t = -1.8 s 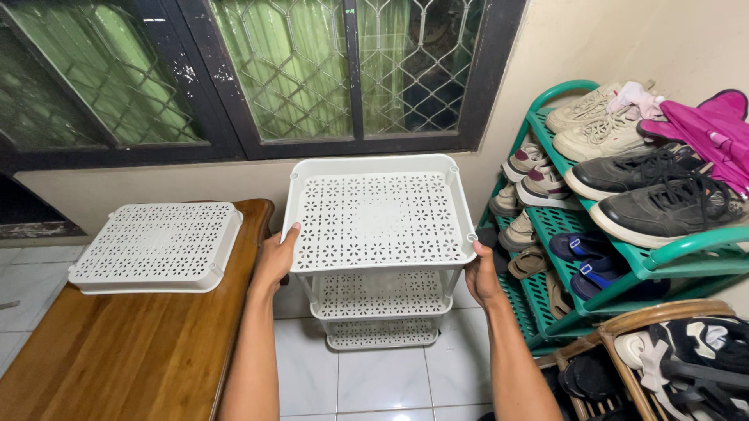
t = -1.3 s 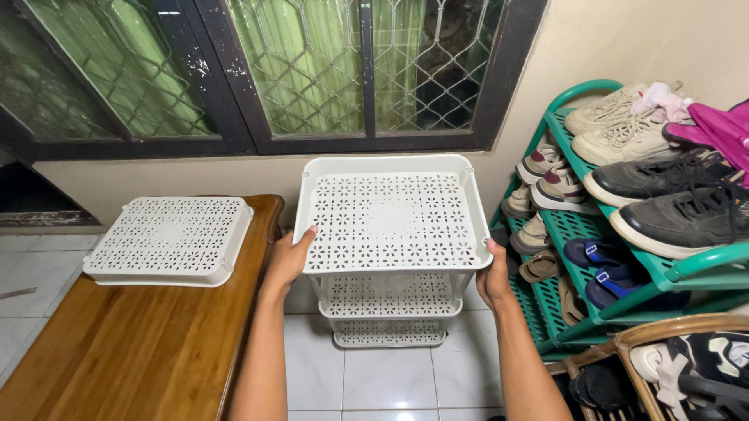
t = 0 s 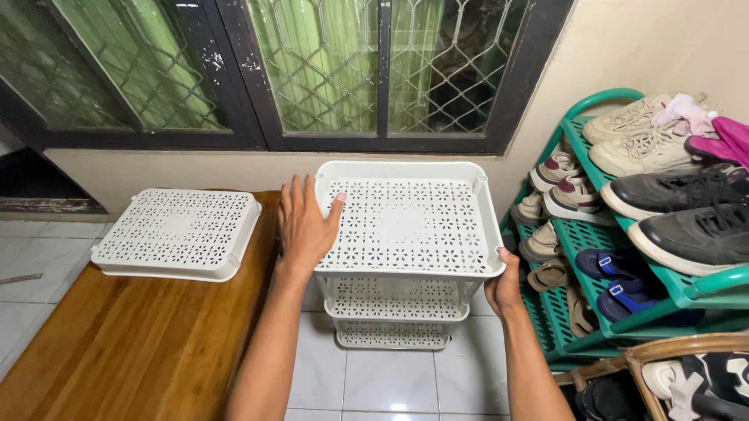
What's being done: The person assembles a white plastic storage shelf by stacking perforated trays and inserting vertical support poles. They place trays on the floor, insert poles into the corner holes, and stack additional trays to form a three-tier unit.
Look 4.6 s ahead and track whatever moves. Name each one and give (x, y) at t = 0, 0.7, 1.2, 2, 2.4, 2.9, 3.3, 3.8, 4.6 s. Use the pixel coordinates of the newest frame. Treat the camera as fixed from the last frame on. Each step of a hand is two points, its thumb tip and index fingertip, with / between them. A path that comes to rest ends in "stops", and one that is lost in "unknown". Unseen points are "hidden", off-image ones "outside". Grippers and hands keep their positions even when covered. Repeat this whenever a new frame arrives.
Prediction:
left hand: (345, 199)/(310, 174) (563, 242)/(558, 195) (341, 193)/(310, 170) (317, 276)/(319, 266) (331, 290)/(332, 282) (378, 323)/(373, 317) (309, 273)/(297, 252) (323, 266)/(322, 261) (351, 299)/(347, 297)
right hand: (504, 250)/(482, 237) (513, 246)/(502, 229) (502, 256)/(485, 248) (485, 277)/(492, 266) (484, 256)/(484, 251) (462, 226)/(467, 215) (420, 307)/(428, 283) (374, 333)/(380, 318) (420, 334)/(424, 329)

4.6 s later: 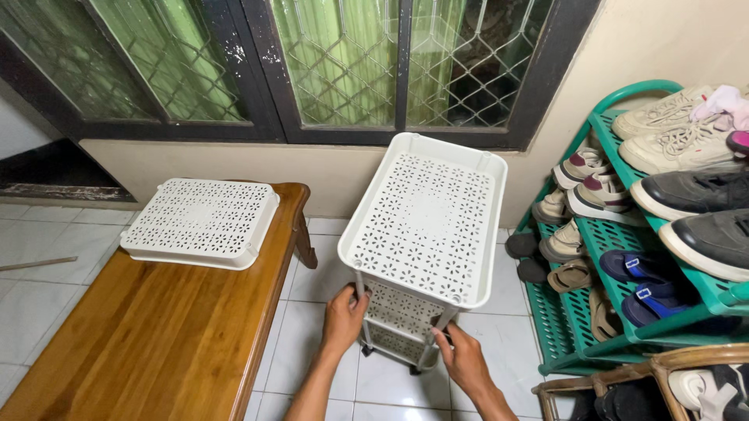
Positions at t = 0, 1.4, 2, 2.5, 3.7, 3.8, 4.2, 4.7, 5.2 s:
left hand: (367, 294)/(363, 292) (359, 251)/(355, 241) (348, 230)/(333, 215) (344, 225)/(343, 220) (332, 248)/(334, 243) (331, 247)/(333, 240) (336, 244)/(329, 231) stops
right hand: (435, 332)/(440, 326) (447, 309)/(458, 289) (440, 301)/(438, 310) (465, 309)/(461, 313) (495, 239)/(494, 228) (497, 242)/(496, 229) (498, 254)/(498, 246) (501, 254)/(504, 241) (503, 255)/(505, 245)

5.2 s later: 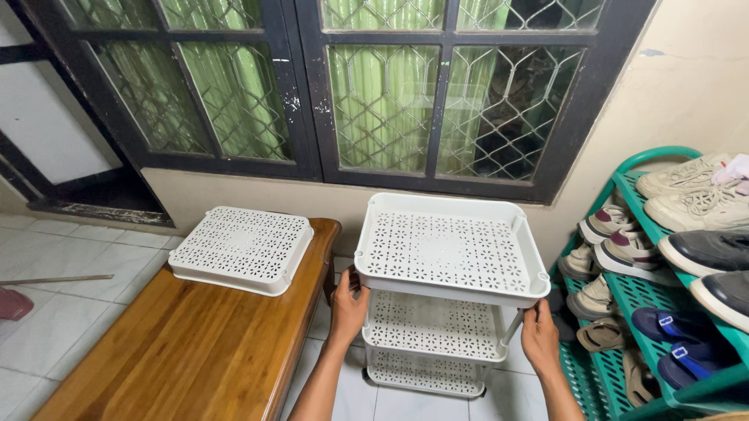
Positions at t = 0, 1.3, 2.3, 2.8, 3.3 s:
left hand: (367, 283)/(360, 270) (370, 286)/(365, 281) (362, 292)/(359, 281) (361, 290)/(359, 285) (360, 291)/(359, 278)
right hand: (530, 306)/(531, 296) (529, 310)/(532, 299) (408, 290)/(409, 278) (411, 279)/(414, 276) (412, 292)/(413, 286)

